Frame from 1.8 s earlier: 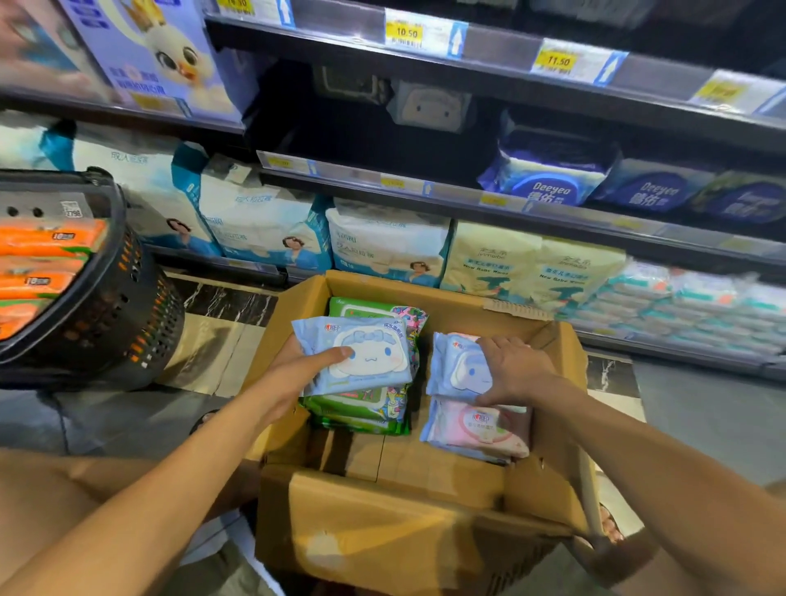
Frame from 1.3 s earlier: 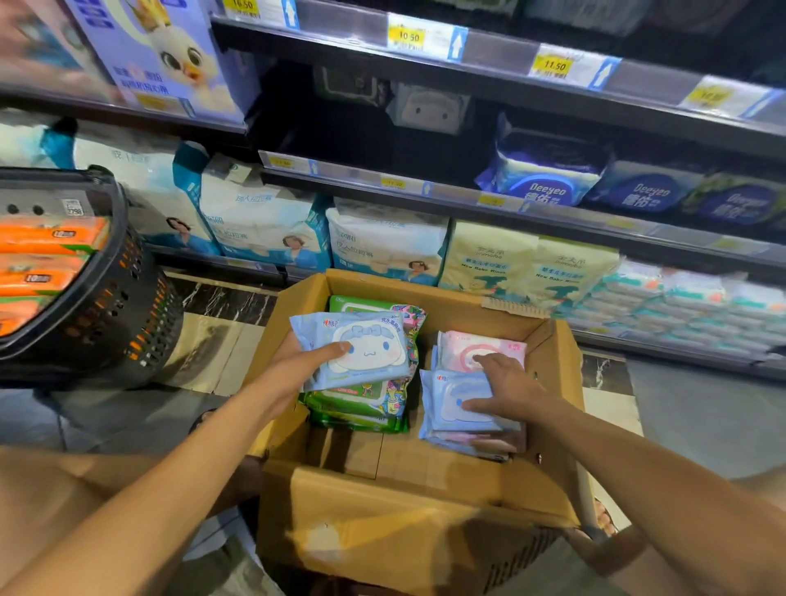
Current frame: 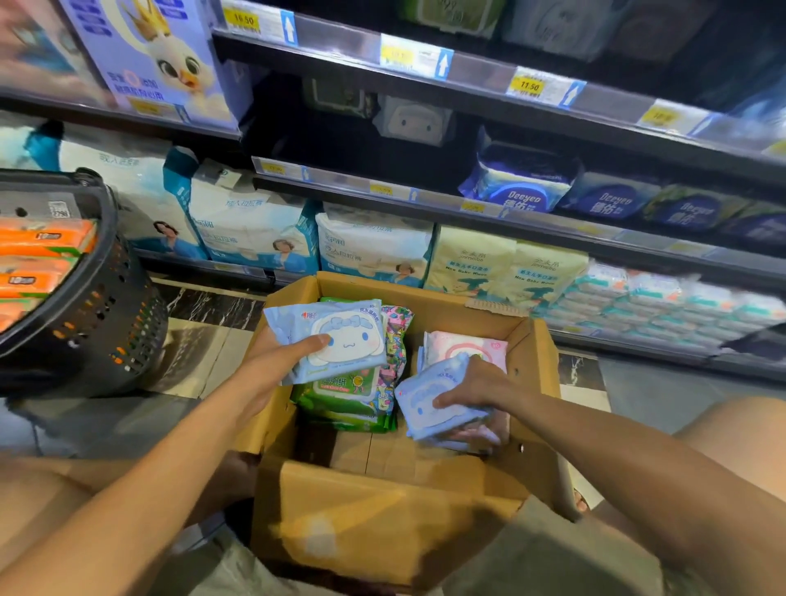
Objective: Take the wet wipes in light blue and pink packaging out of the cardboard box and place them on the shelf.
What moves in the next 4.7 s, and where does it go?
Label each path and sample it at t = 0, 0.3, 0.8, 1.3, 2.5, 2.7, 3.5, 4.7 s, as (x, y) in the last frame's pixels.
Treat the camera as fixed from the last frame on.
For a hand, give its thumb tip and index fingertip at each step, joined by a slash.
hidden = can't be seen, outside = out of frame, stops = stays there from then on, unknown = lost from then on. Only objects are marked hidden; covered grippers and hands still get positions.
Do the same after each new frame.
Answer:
light blue wet wipes pack: (332, 340) (351, 310) (344, 213) (327, 218) (314, 215) (312, 216) (306, 220) (329, 219)
light blue wet wipes pack: (438, 397) (468, 354) (491, 224) (443, 165) (414, 163) (413, 158) (413, 147) (416, 132)
left hand: (332, 337)/(323, 320) (353, 310)/(335, 285) (340, 203)/(323, 196) (322, 209)/(313, 202) (307, 204)/(293, 200) (303, 206)/(290, 200) (303, 205)/(295, 209) (326, 209)/(318, 200)
right hand: (429, 404)/(460, 377) (465, 360)/(497, 340) (491, 236)/(517, 217) (436, 175)/(484, 158) (423, 187)/(462, 162) (402, 211)/(415, 182) (370, 196)/(393, 165) (389, 197)/(392, 206)

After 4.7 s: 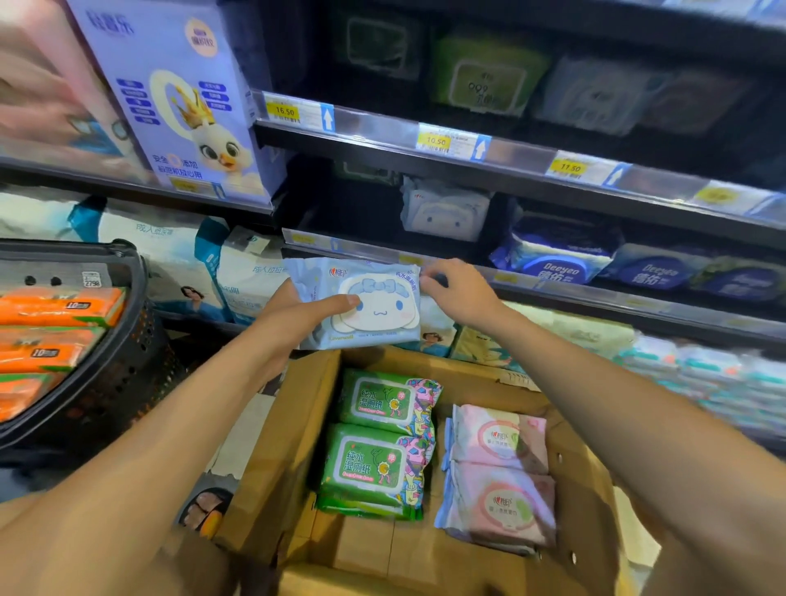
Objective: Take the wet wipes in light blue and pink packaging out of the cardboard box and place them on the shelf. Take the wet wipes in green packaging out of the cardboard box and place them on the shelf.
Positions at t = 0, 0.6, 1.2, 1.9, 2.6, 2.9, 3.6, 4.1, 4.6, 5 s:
light blue wet wipes pack: (362, 304) (423, 261) (450, 219) (448, 236) (448, 231) stops
left hand: (360, 295)/(351, 283) (421, 244)/(389, 239) (429, 213)/(417, 205) (419, 242)/(408, 226) (420, 282)/(429, 243) (422, 275)/(431, 235) (424, 275)/(433, 234) (399, 329)/(416, 287) (369, 440)/(365, 387) (353, 404)/(329, 415)
right hand: (422, 274)/(423, 279) (465, 271)/(459, 267) (480, 229)/(487, 218) (462, 267)/(479, 255) (446, 305)/(451, 257) (445, 293)/(454, 245) (447, 288)/(457, 246) (451, 329)/(454, 287) (432, 437)/(440, 387) (417, 471)/(436, 446)

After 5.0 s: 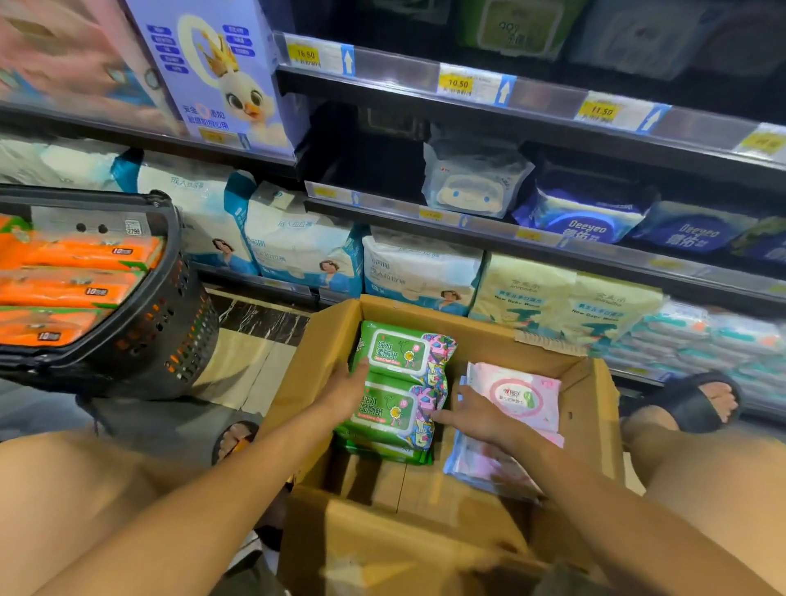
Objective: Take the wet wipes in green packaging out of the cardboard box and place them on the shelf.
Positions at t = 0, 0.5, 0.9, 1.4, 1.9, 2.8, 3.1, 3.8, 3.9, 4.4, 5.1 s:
green cartoon wet wipes pack: (388, 409) (388, 411) (391, 419) (432, 402) (504, 403) (526, 404) (528, 404) (538, 399) (543, 398) (539, 370) (431, 269)
green cartoon wet wipes pack: (404, 354) (404, 354) (404, 354) (404, 354) (405, 354) (416, 365) (416, 366) (430, 368) (431, 366) (419, 330) (275, 246)
left hand: (368, 351)/(347, 362) (352, 357)/(377, 374) (350, 361)/(368, 379) (407, 393)/(385, 374) (395, 348)/(364, 344) (419, 367)/(393, 367) (419, 363)/(387, 362) (436, 367)/(416, 352) (436, 366)/(416, 347) (419, 332)/(403, 311) (266, 248)/(249, 228)
right hand: (427, 416)/(447, 397) (411, 406)/(416, 413) (411, 407)/(417, 421) (446, 400)/(447, 385) (520, 399)/(514, 390) (543, 394)/(540, 388) (545, 394)/(542, 390) (557, 392)/(552, 386) (559, 391)/(556, 386) (562, 370)/(558, 359) (441, 266)/(453, 257)

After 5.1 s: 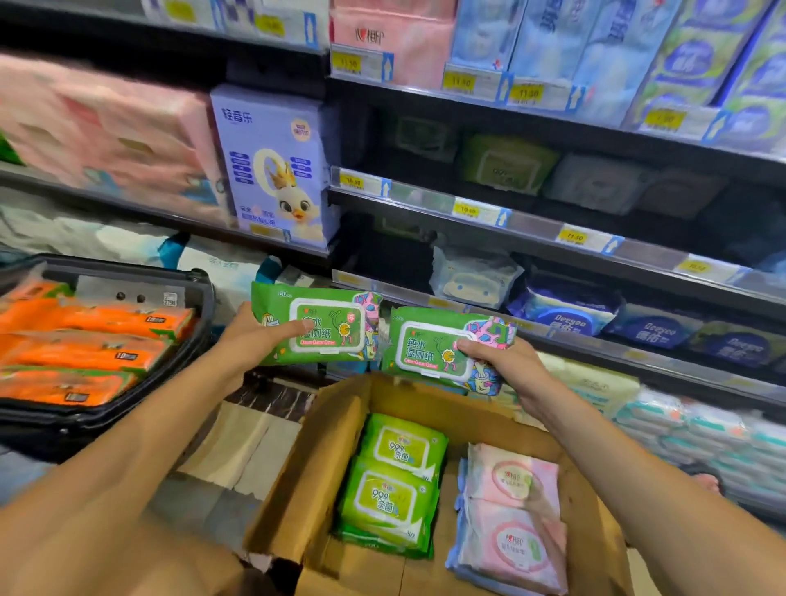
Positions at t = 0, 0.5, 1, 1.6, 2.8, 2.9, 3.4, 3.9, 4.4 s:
green cartoon wet wipes pack: (446, 350) (400, 272) (382, 260) (381, 256) (382, 249) (382, 249) (386, 241) (384, 239) (377, 227)
green cartoon wet wipes pack: (317, 324) (264, 305) (262, 300) (263, 301) (264, 299) (266, 299) (278, 297) (286, 294) (299, 288)
left hand: (316, 325)/(298, 309) (265, 302)/(250, 294) (262, 295)/(243, 289) (262, 303)/(249, 295) (264, 295)/(241, 288) (267, 297)/(248, 288) (280, 295)/(260, 286) (288, 291)/(267, 281) (294, 286)/(274, 274)
right hand: (458, 349)/(465, 341) (403, 283)/(429, 273) (389, 256)/(413, 262) (395, 273)/(421, 266) (343, 277)/(373, 262) (345, 275)/(374, 262) (351, 262)/(381, 267) (355, 281)/(374, 258) (353, 293)/(371, 273)

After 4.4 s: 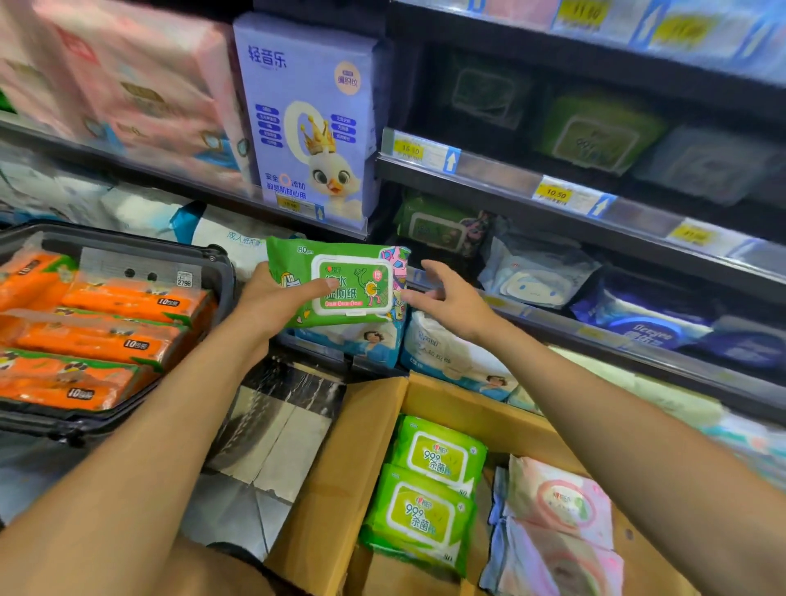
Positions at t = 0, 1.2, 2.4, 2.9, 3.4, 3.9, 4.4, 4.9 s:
green cartoon wet wipes pack: (339, 284) (437, 233) (432, 246) (435, 238) stops
left hand: (335, 281)/(308, 264) (415, 237)/(402, 219) (403, 299)/(412, 263) (414, 290)/(423, 245) (417, 284)/(426, 243) (416, 286)/(424, 244) (418, 312)/(435, 267) (492, 439)/(518, 391)
right hand: (402, 291)/(420, 264) (467, 241)/(477, 238) (416, 310)/(428, 272) (420, 296)/(433, 259) (425, 289)/(437, 255) (423, 288)/(434, 256) (457, 319)/(458, 289) (554, 428)/(548, 385)

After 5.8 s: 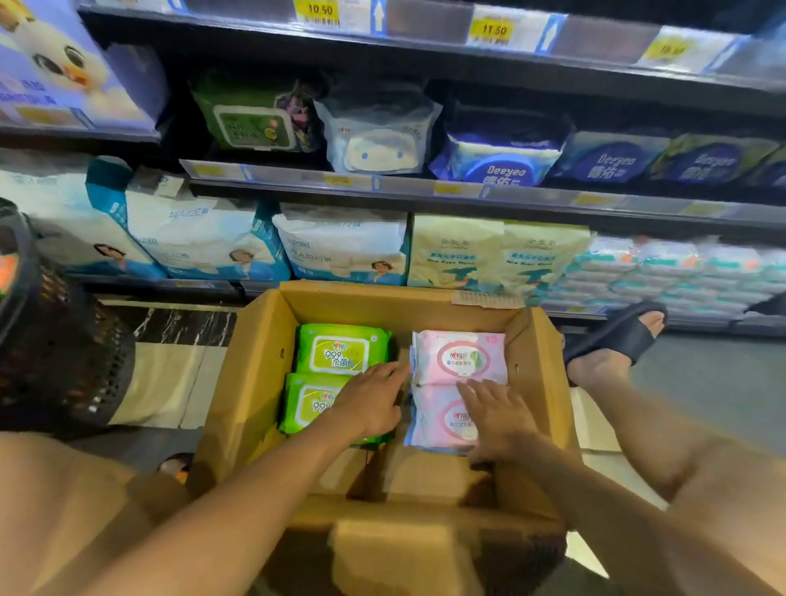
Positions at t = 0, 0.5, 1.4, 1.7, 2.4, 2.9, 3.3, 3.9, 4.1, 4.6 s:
pink wet wipes pack: (457, 418) (455, 418) (419, 411) (402, 400) (322, 357) (301, 340) (300, 337) (299, 322) (313, 298) (359, 176)
pink wet wipes pack: (459, 358) (459, 358) (459, 358) (459, 358) (456, 358) (448, 365) (438, 368) (438, 364) (453, 342) (610, 215)
left hand: (396, 406)/(407, 360) (403, 407)/(404, 363) (428, 407)/(424, 393) (410, 400)/(400, 384) (308, 357)/(291, 340) (278, 338)/(269, 324) (274, 337)/(269, 323) (276, 321)/(263, 308) (286, 304)/(272, 289) (329, 168)/(306, 150)
right hand: (462, 452)/(461, 382) (473, 470)/(468, 407) (433, 447)/(439, 376) (411, 444)/(419, 366) (451, 385)/(461, 348) (452, 370)/(484, 363) (437, 377)/(447, 377) (440, 367)/(461, 367) (453, 354)/(474, 348) (652, 221)/(662, 226)

